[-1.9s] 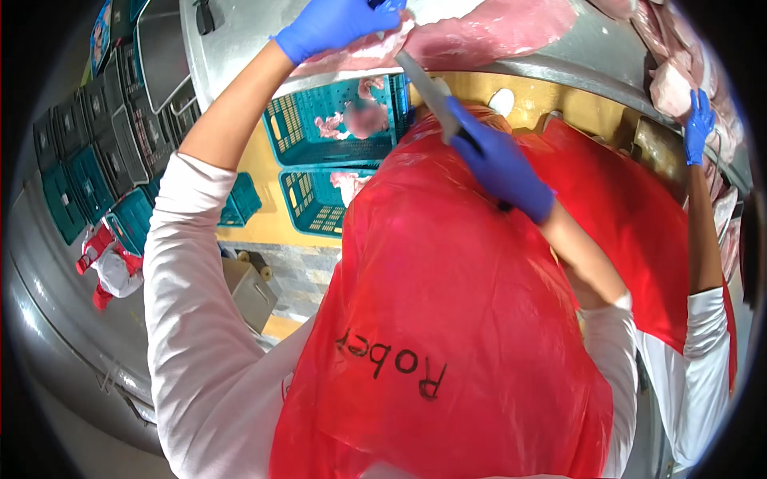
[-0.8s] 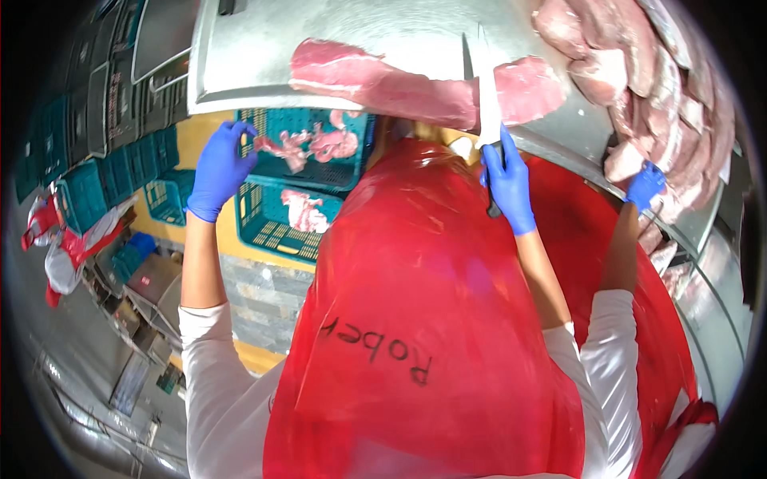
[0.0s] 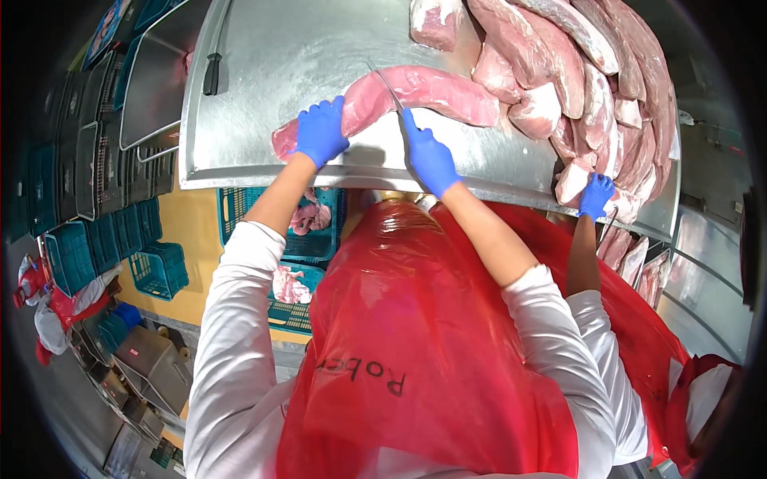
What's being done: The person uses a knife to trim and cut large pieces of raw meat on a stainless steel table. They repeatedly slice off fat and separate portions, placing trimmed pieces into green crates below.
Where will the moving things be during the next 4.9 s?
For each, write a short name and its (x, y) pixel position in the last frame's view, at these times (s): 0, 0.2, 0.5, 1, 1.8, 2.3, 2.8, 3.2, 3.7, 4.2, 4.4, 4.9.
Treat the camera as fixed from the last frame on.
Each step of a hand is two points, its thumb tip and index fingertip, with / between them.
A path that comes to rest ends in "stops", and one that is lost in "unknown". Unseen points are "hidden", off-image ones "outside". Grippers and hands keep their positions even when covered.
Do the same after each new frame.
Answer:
large knife with black handle: (394, 102) (383, 76) (401, 142) (459, 179) (557, 204) (530, 210) (504, 205) (511, 233) (496, 269) (502, 248) (503, 221) (471, 172)
lean pink pork loin: (389, 93) (392, 93) (440, 99) (440, 99) (443, 100) (432, 129) (172, 77) hidden hidden hidden hidden hidden
cut half of pork loin: hidden hidden (341, 95) (313, 160) (179, 82) hidden hidden hidden hidden hidden hidden hidden
pork loin with white fat cap: (436, 20) (436, 20) (436, 20) (436, 20) (436, 20) (436, 20) (436, 20) (436, 20) (483, 5) (440, 21) (425, 46) (454, 128)
left hand: (341, 137)/(339, 98) (343, 127)/(335, 94) (334, 96)/(312, 78) (279, 147)/(294, 134) (455, 114)/(455, 80) (425, 148)/(418, 117) (134, 72)/(139, 61) (355, 9)/(364, 9) (451, 14)/(452, 23) (387, 40)/(384, 39) (354, 96)/(363, 85) (388, 115)/(382, 99)
right hand: (409, 140)/(408, 110) (395, 117)/(396, 89) (409, 165)/(411, 136) (462, 216)/(471, 193) (539, 229)/(561, 215) (510, 242)/(530, 228) (488, 241)/(506, 224) (492, 270)/(509, 256) (473, 294)/(494, 284) (477, 272)/(499, 267) (484, 248)/(506, 236) (469, 213)/(484, 185)

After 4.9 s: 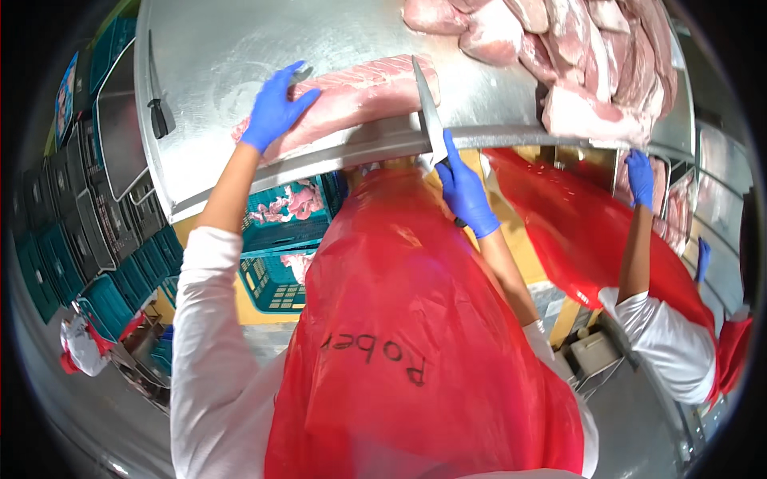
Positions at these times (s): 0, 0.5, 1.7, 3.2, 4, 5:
large knife with black handle: (431, 122) (479, 156) (453, 168) (464, 154) (397, 121) (437, 127)
pork loin with white fat cap: (345, 101) (372, 116) (369, 128) (359, 104) (349, 120) (359, 81)
long strip of trimmed meat: hidden hidden hidden hidden (376, 69) (377, 25)
left hand: (319, 94)/(311, 79) (429, 94)/(425, 75) (412, 100)/(404, 89) (409, 70)/(382, 69) (389, 67)/(384, 67) (380, 39)/(364, 39)
right hand: (441, 168)/(451, 133) (470, 198)/(488, 170) (456, 210)/(469, 176) (466, 196)/(476, 166) (399, 150)/(409, 119) (436, 173)/(448, 141)

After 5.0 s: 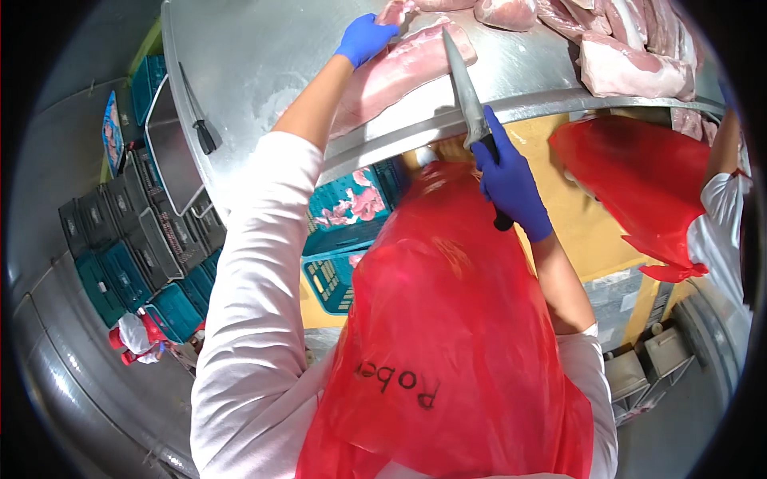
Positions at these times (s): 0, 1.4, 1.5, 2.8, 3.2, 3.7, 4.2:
large knife with black handle: (469, 102) (372, 108) (376, 124) (312, 174) (362, 93) (480, 95) (502, 111)
pork loin with white fat cap: (389, 74) (368, 94) (363, 96) (329, 98) (329, 98) (342, 81) (373, 88)
long strip of trimmed meat: (391, 17) (344, 79) (332, 76) hidden (268, 250) (337, 203) hidden
left hand: (395, 29)/(382, 33) (357, 14)/(355, 10) (323, 10)/(321, 9) unknown
right hand: (477, 150)/(485, 116) (391, 132)/(384, 106) (403, 148)/(389, 115) (330, 186)/(315, 159) (384, 114)/(384, 103) (489, 138)/(491, 119) (504, 162)/(514, 139)

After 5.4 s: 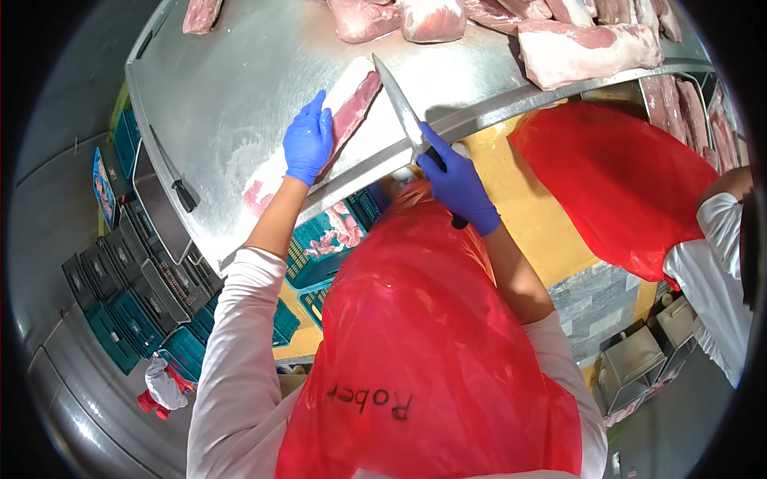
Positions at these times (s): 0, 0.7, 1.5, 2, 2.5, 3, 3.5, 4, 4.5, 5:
large knife with black handle: (406, 117) (418, 116) (467, 143) (400, 114) (403, 95) (445, 110) (455, 109) (441, 125) (391, 117) (387, 130)
pork loin with white fat cap: (321, 129) (307, 146) (305, 142) (329, 135) (326, 135) (327, 128) (317, 139) (317, 138) (331, 133) (317, 136)
left hand: (332, 111)/(325, 92) (357, 120)/(355, 99) (364, 90)/(349, 74) (339, 66)/(338, 78) (350, 79)/(342, 85) (305, 181)/(286, 139) (261, 185)/(256, 167) (379, 66)/(362, 51) (344, 73)/(335, 71) (353, 66)/(348, 65)
right hand: (422, 160)/(426, 128) (440, 150)/(436, 118) (479, 202)/(482, 166) (417, 163)/(422, 126) (426, 137)/(424, 103) (458, 156)/(463, 122) (472, 154)/(475, 123) (448, 169)/(456, 136) (410, 154)/(407, 118) (399, 150)/(391, 118)

